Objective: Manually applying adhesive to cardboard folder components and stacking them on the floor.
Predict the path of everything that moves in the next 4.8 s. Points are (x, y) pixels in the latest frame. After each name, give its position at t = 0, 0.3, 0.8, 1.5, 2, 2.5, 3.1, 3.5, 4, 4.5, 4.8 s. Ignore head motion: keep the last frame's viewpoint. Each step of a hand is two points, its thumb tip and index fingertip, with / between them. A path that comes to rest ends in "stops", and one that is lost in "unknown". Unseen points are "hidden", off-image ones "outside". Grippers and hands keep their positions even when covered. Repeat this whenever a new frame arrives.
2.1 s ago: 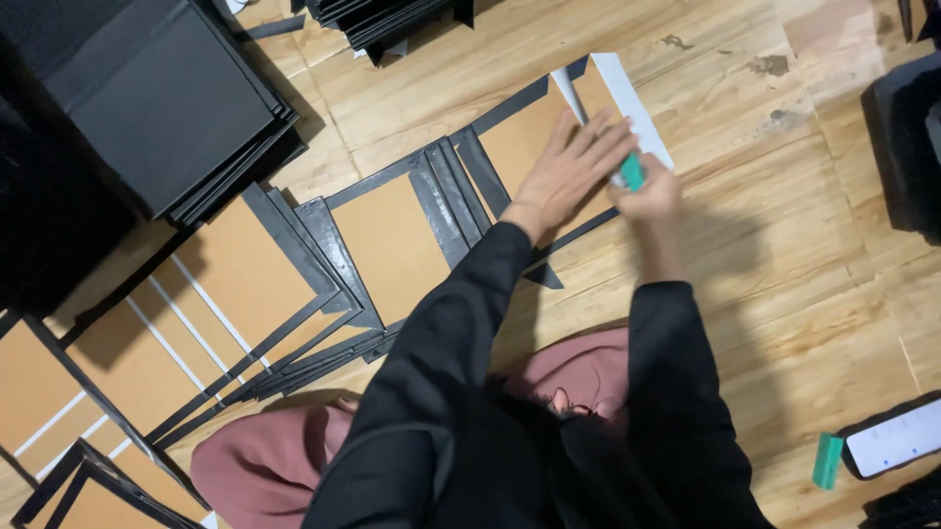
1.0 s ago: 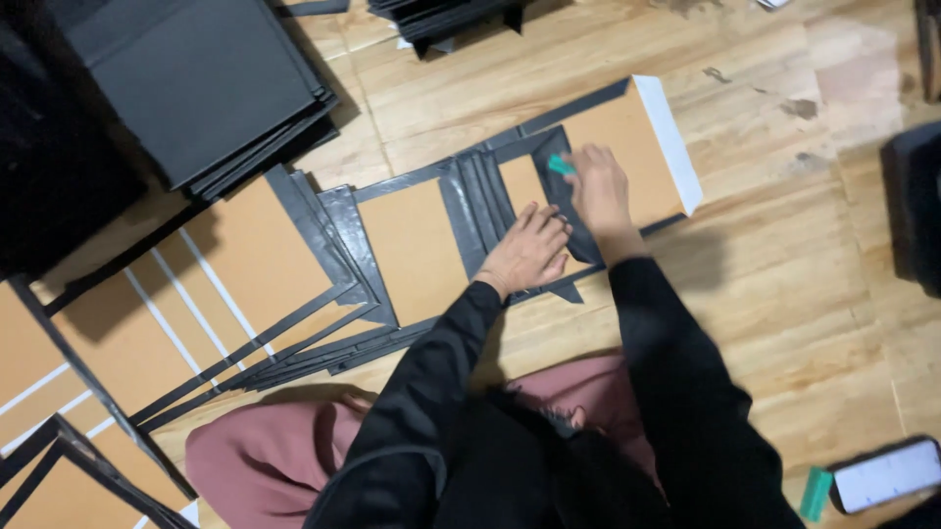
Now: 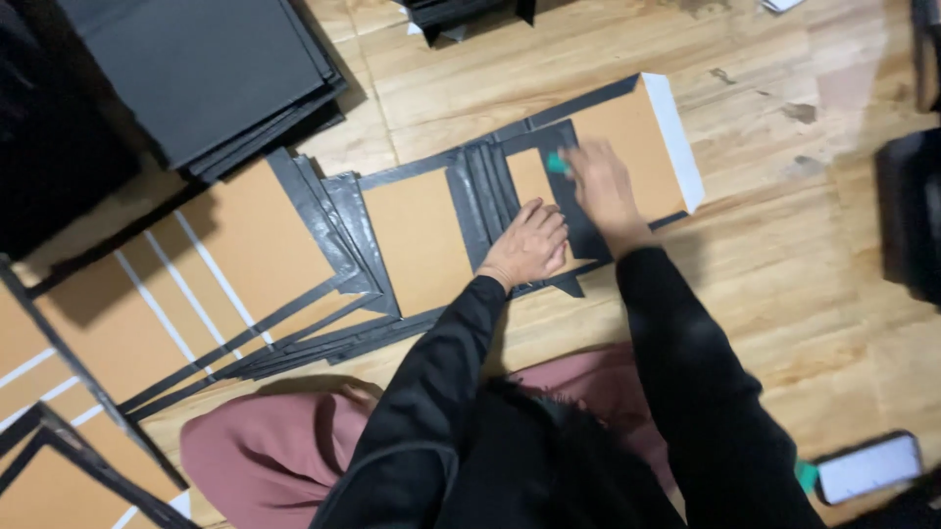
green plastic creasing tool: (557, 163) (567, 176) (670, 247) (721, 182) (702, 196) (699, 181) (631, 121) (666, 237) (726, 374) hidden hidden
black-edged cardboard folder cover: (629, 147) (629, 147) (629, 147) (618, 171) (589, 142) (568, 163) (567, 165) (573, 175) (596, 201) stops
stack of black-edged cardboard folder covers: (188, 291) (188, 291) (188, 291) (188, 291) (188, 291) (188, 291) (188, 291) (188, 291) (214, 276) (242, 272) (235, 284)
left hand: (567, 242)/(558, 231) (567, 239)/(558, 230) (576, 246)/(605, 219) (574, 249)/(593, 216) (659, 183)/(683, 149) (625, 203)/(635, 174) (614, 208)/(626, 184) (618, 205)/(630, 187) (358, 293)/(312, 269) (165, 344)/(114, 345) (165, 356)/(98, 356)
right hand: (567, 171)/(565, 164) (571, 191)/(576, 181) (674, 244)/(671, 237) (675, 183)/(712, 169) (669, 211)/(682, 176) (686, 192)/(697, 171) (626, 138)/(634, 120) (657, 241)/(666, 228) (630, 302)/(638, 256) (359, 234)/(390, 227) (347, 255)/(384, 232)

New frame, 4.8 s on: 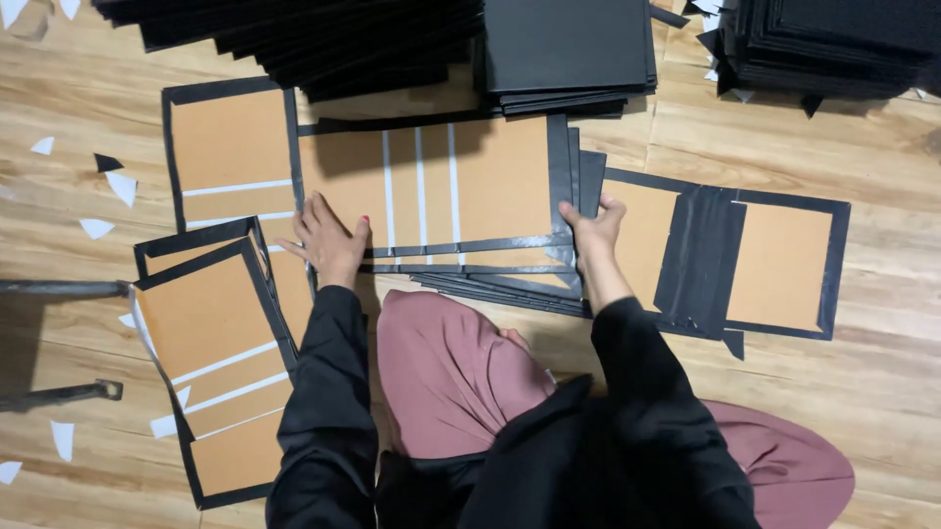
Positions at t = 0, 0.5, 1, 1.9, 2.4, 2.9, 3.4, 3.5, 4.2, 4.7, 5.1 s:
stack of black-edged cardboard folder covers: (426, 194) (563, 217) (574, 221) (557, 222) (594, 217) (680, 229) (672, 256) (664, 263) (671, 247) (645, 263) (637, 250)
left hand: (365, 222)/(316, 195) (437, 214)/(383, 190) (439, 188)/(415, 192) (451, 199)/(415, 197) (483, 183)/(456, 188) (578, 202)/(539, 195) (584, 202)/(545, 190) (586, 205)/(562, 195) (549, 286)/(542, 246) (519, 302)/(485, 222) (566, 298)/(591, 217)
right hand: (566, 204)/(601, 200) (725, 242)/(746, 239) (718, 226)/(745, 251) (712, 239)/(733, 247) (771, 255)/(829, 253) (836, 226)/(850, 244) (867, 288)/(848, 300) (843, 303)/(836, 310) (839, 365)/(883, 354) (829, 374)/(880, 334) (816, 363)/(862, 323)

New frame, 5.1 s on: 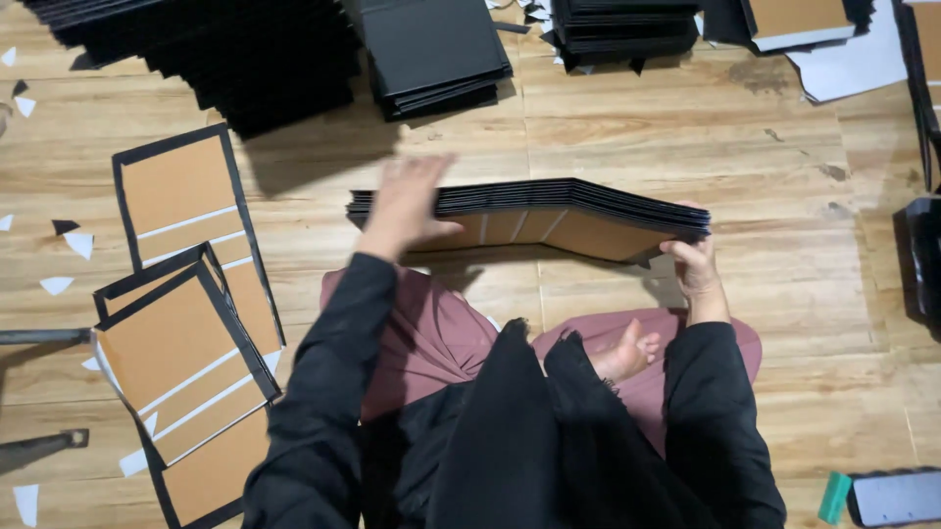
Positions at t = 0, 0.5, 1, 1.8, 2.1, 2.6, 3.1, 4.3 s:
stack of black-edged cardboard folder covers: (526, 215) (576, 179) outside outside stops
batch of black folder covers: (625, 18) (625, 18) (625, 18) outside outside outside (659, 49) outside
left hand: (451, 227)/(448, 158) (513, 130)/(531, 116) unknown
right hand: (661, 249)/(678, 209) (692, 246)/(704, 227) (473, 43)/(448, 25) (651, 1)/outside (641, 6)/(655, 6) (662, 101)/(662, 110) (694, 125)/(670, 129) unknown

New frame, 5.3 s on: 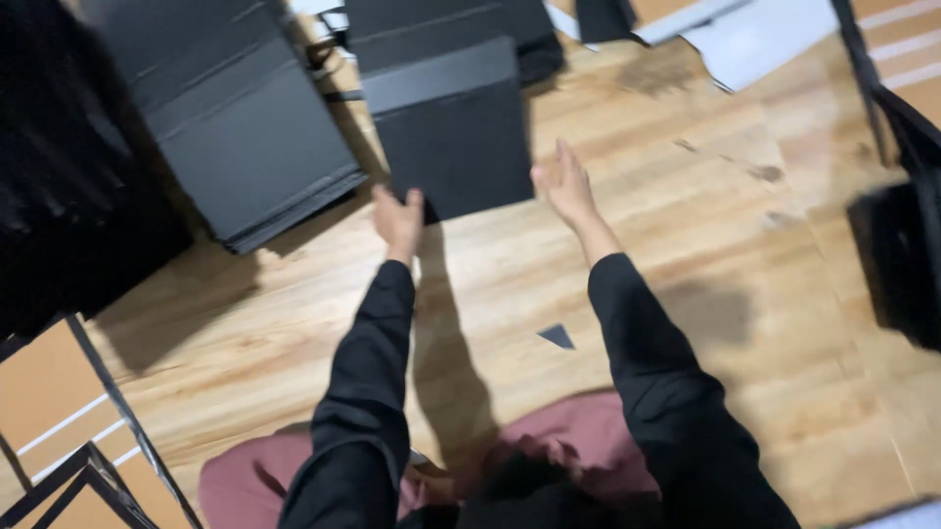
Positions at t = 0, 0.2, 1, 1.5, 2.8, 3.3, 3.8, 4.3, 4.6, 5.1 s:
batch of black folder covers: (441, 81) (422, 56) (428, 44) (424, 92) hidden outside outside outside outside outside
left hand: (418, 191)/(386, 182) (419, 141)/(386, 130) (419, 114)/(388, 107) (438, 184)/(426, 210) outside/(721, 453) outside (578, 265)/(570, 247) (461, 333)/(463, 319) (418, 372)/(424, 354) (355, 369)/(359, 354)
right hand: (538, 169)/(558, 141) (509, 134)/(541, 108) (542, 81)/(568, 79) (561, 165)/(578, 166) outside outside outside outside (940, 311)/outside (626, 436)/(650, 433)

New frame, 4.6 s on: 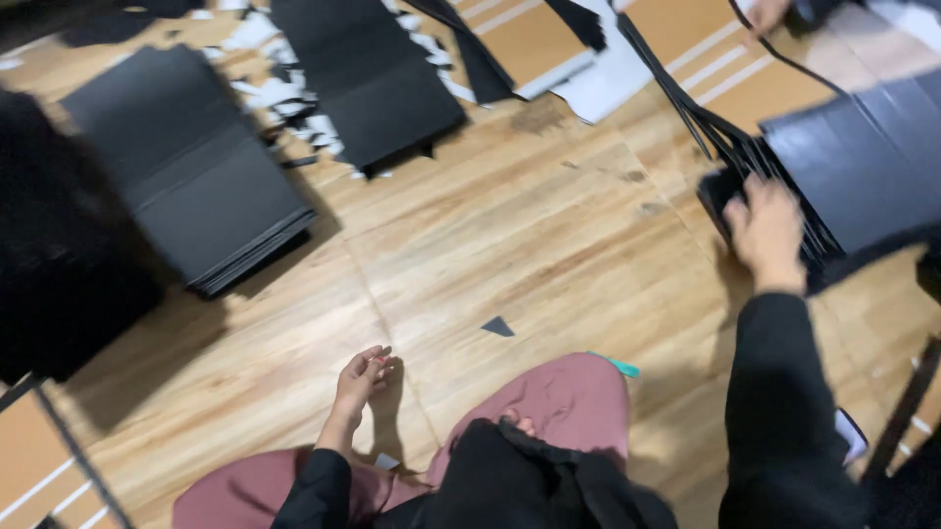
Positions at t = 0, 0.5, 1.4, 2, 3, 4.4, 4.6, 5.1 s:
stack of cardboard covers with white flaps: hidden hidden (548, 259) (569, 216) (579, 203) (491, 110) (409, 224) (381, 283)
left hand: (377, 361)/(382, 349) (322, 375)/(325, 365) (323, 380)/(331, 371) (552, 269)/(527, 246) (557, 248)/(526, 226) (439, 272)/(438, 259) (366, 318)/(362, 317) (321, 350)/(333, 356)
right hand: (734, 206)/(750, 182) (554, 363)/(578, 364) (764, 400)/(786, 376) (591, 193)/(625, 178) (569, 151)/(574, 145) (622, 105)/(639, 113) (488, 236)/(493, 237) (441, 289)/(465, 301)

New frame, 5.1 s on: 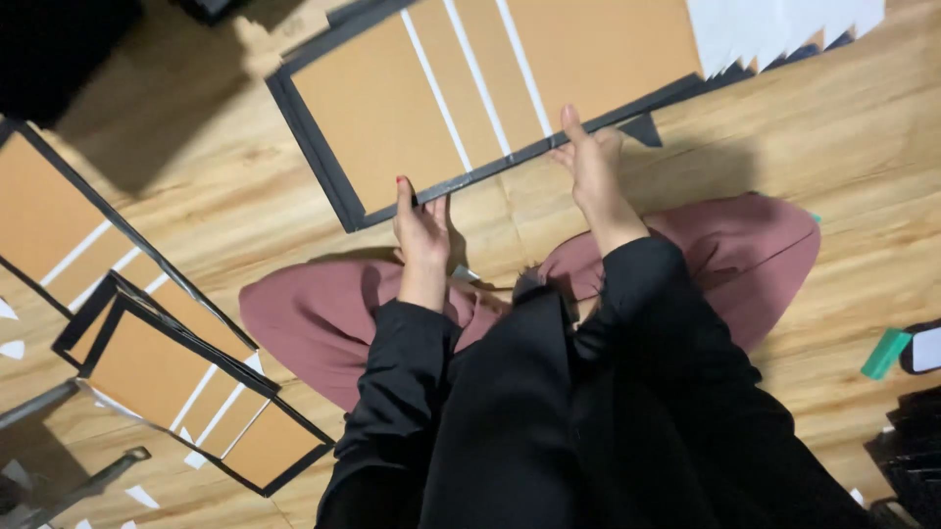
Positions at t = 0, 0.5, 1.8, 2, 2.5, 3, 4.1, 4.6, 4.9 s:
green plastic creasing tool: (816, 219) hidden (703, 176) (697, 165) (700, 164) (677, 157) (642, 134) (673, 123) (682, 124)
stack of cardboard covers with white flaps: (485, 81) (489, 82) (671, 31) stops
black-edged cardboard folder cover: hidden hidden (448, 158) (443, 140) (441, 131) (456, 115) (440, 119) (428, 122) (395, 150)
left hand: (399, 172)/(410, 178) (399, 195)/(416, 205) (656, 154)/(648, 159) (650, 139)/(651, 137) (653, 120)/(640, 118) (676, 72)/(684, 70) (650, 85)/(639, 89) (616, 87)/(609, 91) (558, 125)/(559, 110)
right hand: (573, 107)/(592, 128) (563, 126)/(574, 172) (713, 150)/(705, 161) (717, 143)/(697, 141) (707, 141)/(697, 139) (672, 143)/(669, 136) (618, 134)/(639, 128) (660, 123)/(665, 134) (662, 124)/(669, 134)

